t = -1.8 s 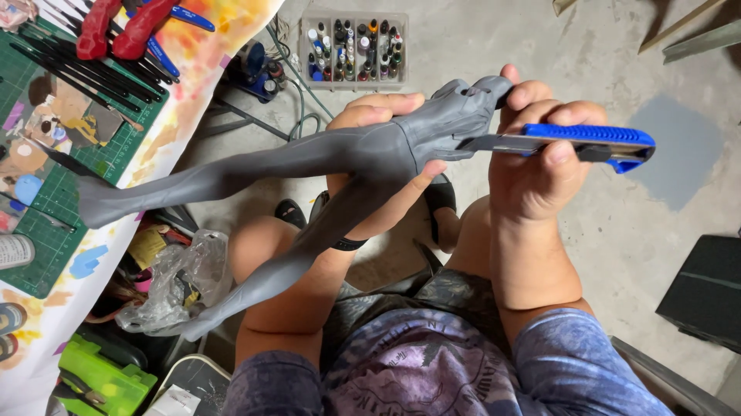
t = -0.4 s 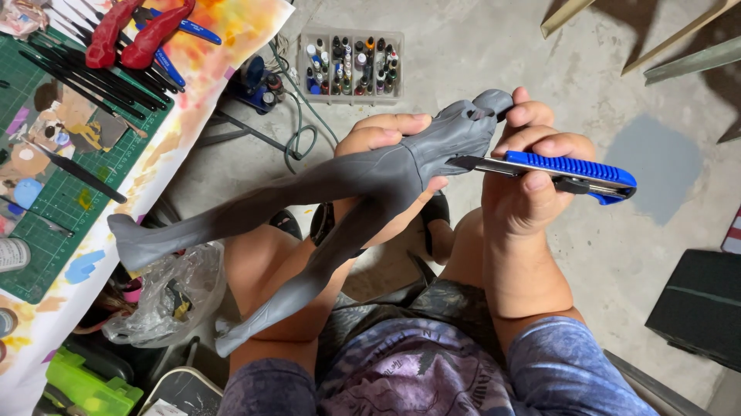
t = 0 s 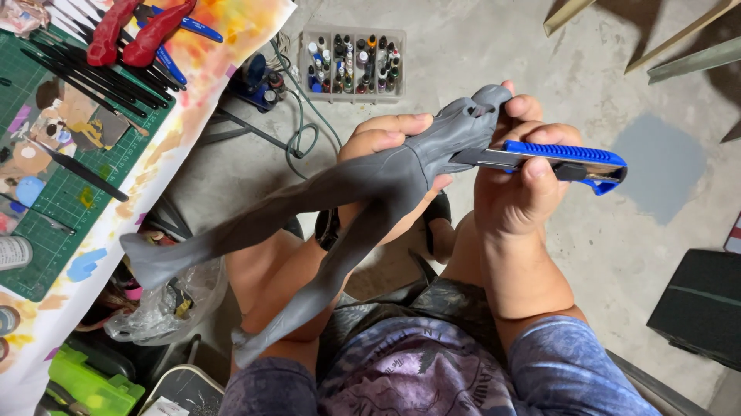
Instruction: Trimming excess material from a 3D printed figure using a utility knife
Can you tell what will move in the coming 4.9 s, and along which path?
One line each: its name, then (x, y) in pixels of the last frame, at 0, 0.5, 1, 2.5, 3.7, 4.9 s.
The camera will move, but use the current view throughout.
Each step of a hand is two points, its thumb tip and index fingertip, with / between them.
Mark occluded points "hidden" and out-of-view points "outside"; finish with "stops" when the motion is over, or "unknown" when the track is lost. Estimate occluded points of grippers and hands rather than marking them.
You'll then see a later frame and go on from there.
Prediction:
gray 3D printed human figure: (384, 178) (382, 176) (382, 169) (383, 176) (376, 163) (376, 153)
blue utility knife: (545, 162) (536, 157) (542, 147) (541, 151) (568, 173) (555, 186)
left hand: (448, 177)/(396, 147) (448, 171)/(391, 142) (443, 171)/(393, 139) (446, 170)/(396, 140) (447, 174)/(394, 136) (439, 171)/(397, 126)
right hand: (533, 162)/(531, 146) (526, 156)/(518, 149) (530, 148)/(527, 132) (530, 151)/(528, 136) (550, 174)/(555, 151) (534, 189)/(547, 164)

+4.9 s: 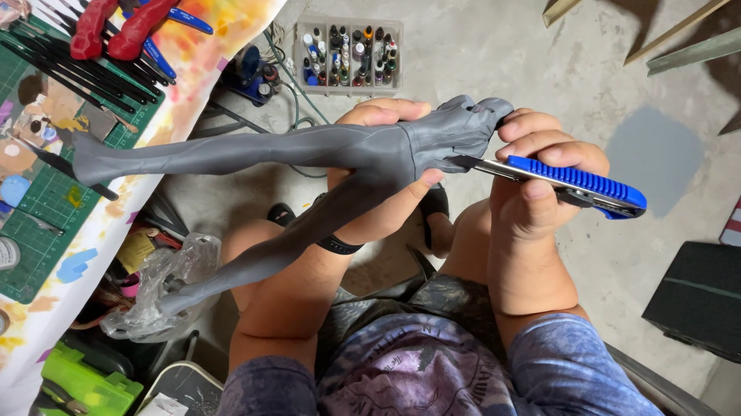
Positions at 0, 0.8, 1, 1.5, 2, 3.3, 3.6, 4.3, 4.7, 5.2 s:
gray 3D printed human figure: (372, 150) (374, 154) (374, 154) (372, 153) (369, 144) (377, 158) (375, 159) (372, 160) (376, 172) (376, 171)
blue utility knife: (556, 183) (548, 188) (548, 187) (553, 187) (570, 190) (549, 172) (541, 172) (555, 173) (550, 172) (559, 172)
left hand: (437, 168)/(393, 122) (440, 169)/(396, 127) (439, 168)/(396, 126) (439, 169)/(397, 127) (435, 167)/(393, 118) (442, 168)/(398, 128) (442, 168)/(398, 131) (442, 168)/(391, 132) (441, 171)/(395, 139) (440, 169)/(393, 139)
right hand: (534, 186)/(548, 161) (526, 190)/(538, 166) (524, 191)/(538, 166) (527, 189)/(541, 169) (545, 189)/(558, 169) (534, 173)/(536, 159) (526, 176)/(532, 154) (538, 171)/(544, 153) (532, 170)/(539, 154) (542, 169)/(545, 157)

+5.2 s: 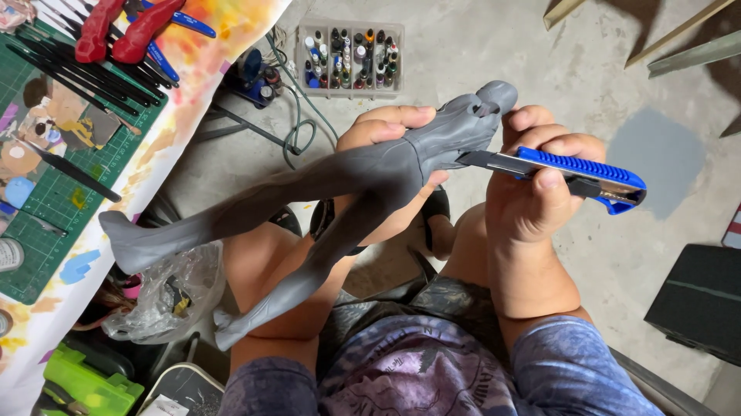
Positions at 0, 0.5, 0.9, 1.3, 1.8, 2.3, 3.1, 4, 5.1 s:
gray 3D printed human figure: (379, 172) (385, 182) (385, 181) (383, 181) (391, 189) (386, 180) (388, 176) (384, 168) (391, 185)
blue utility knife: (560, 173) (547, 173) (530, 164) (553, 171) (539, 164) (539, 157) (538, 157) (536, 159) (527, 211)
left hand: (441, 171)/(395, 141) (443, 172)/(399, 146) (450, 174)/(400, 143) (444, 166)/(400, 139) (447, 168)/(407, 145) (442, 159)/(409, 143) (454, 170)/(408, 137) (454, 167)/(408, 129) (445, 154)/(391, 142)
right hand: (544, 171)/(547, 158) (533, 173)/(537, 157) (522, 163)/(525, 147) (536, 169)/(550, 148) (526, 164)/(536, 144) (529, 161)/(535, 140) (529, 161)/(530, 145) (520, 159)/(527, 143) (505, 210)/(534, 194)

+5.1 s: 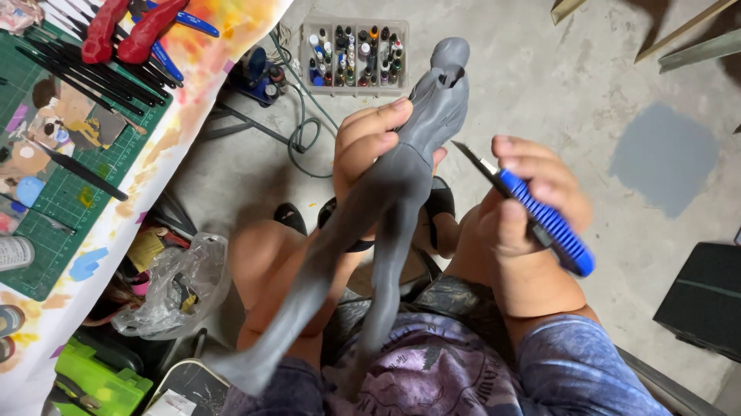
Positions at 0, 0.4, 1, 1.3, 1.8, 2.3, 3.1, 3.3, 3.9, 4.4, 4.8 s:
gray 3D printed human figure: (394, 183) (390, 193) (393, 189) (387, 187) (386, 182) (361, 147) (377, 148) (377, 147) (381, 142) (393, 146) (387, 141)
blue utility knife: (531, 209) (475, 232) (470, 227) (476, 225) (494, 225) (591, 194) (568, 160) (566, 159) (553, 147) (540, 139) (562, 140)
left hand: (448, 152)/(393, 140) (387, 208)/(393, 151) (384, 216)/(391, 152) (438, 153)/(382, 146) (433, 154)/(377, 143) (424, 150)/(371, 111) (436, 159)/(389, 114) (436, 157)/(391, 112) (438, 154)/(395, 112) (447, 155)/(402, 115) (440, 152)/(399, 109)
right hand: (509, 207)/(539, 192) (466, 231)/(462, 241) (460, 216)/(453, 226) (465, 220)/(459, 227) (482, 215)/(480, 224) (576, 189)/(595, 165) (554, 159)/(556, 135) (549, 155)/(550, 133) (539, 143)/(538, 124) (530, 140)/(527, 122) (551, 136)/(543, 121)

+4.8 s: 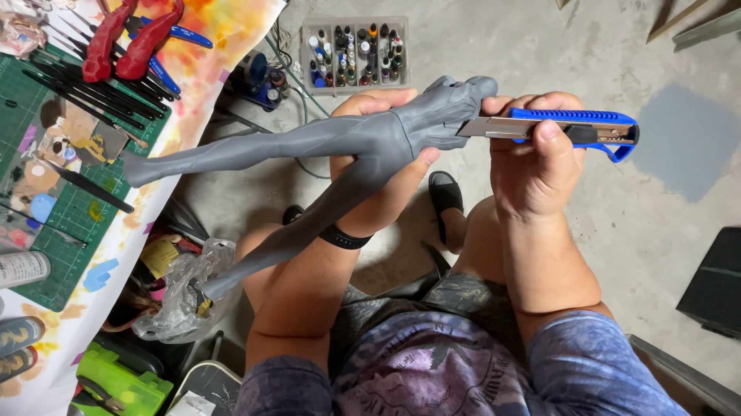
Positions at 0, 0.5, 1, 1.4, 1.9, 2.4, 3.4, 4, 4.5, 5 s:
gray 3D printed human figure: (375, 140) (376, 140) (374, 136) (373, 137) (358, 140) (354, 133) (370, 123) (384, 106) (385, 104) (377, 101)
blue utility knife: (555, 129) (544, 129) (547, 128) (544, 131) (539, 208) (497, 244) (471, 242) (482, 257) (470, 259) (459, 262)
left hand: (429, 148)/(384, 108) (430, 149)/(384, 107) (429, 145)/(383, 105) (429, 146)/(381, 108) (424, 164)/(397, 103) (395, 182)/(387, 88) (399, 179)/(398, 86) (393, 167)/(399, 104) (386, 166)/(388, 93) (381, 160)/(387, 95)
right hand: (542, 126)/(535, 110) (528, 128)/(525, 112) (536, 123)/(532, 108) (531, 127)/(526, 113) (519, 210)/(541, 193) (495, 246)/(487, 213) (460, 241)/(463, 215) (471, 261)/(464, 224) (455, 264)/(448, 231) (450, 265)/(444, 229)

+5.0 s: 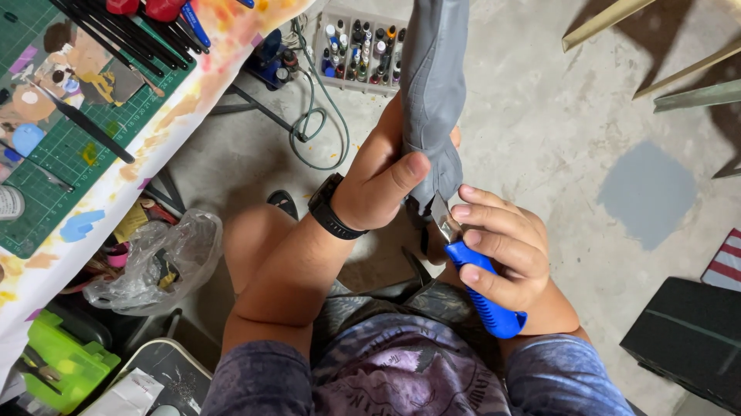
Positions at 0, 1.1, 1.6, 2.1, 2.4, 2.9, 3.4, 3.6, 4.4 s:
blue utility knife: (475, 272) (474, 274) (468, 265) (485, 263) (475, 265) (468, 264) (463, 257) (481, 260) (466, 258)
left hand: (424, 159)/(442, 96) (422, 166)/(439, 123) (417, 159)/(433, 117) (425, 167)/(446, 125) (410, 160)/(436, 128) (415, 162)/(438, 127) (414, 169)/(439, 123) (423, 176)/(446, 129) (415, 168)/(439, 121)
right hand: (465, 274)/(465, 238) (457, 277)/(471, 248) (460, 268)/(461, 232) (457, 265)/(480, 246) (468, 273)/(467, 238) (453, 264)/(458, 238) (445, 254)/(455, 252) (454, 257)/(476, 266) (443, 256)/(460, 258)

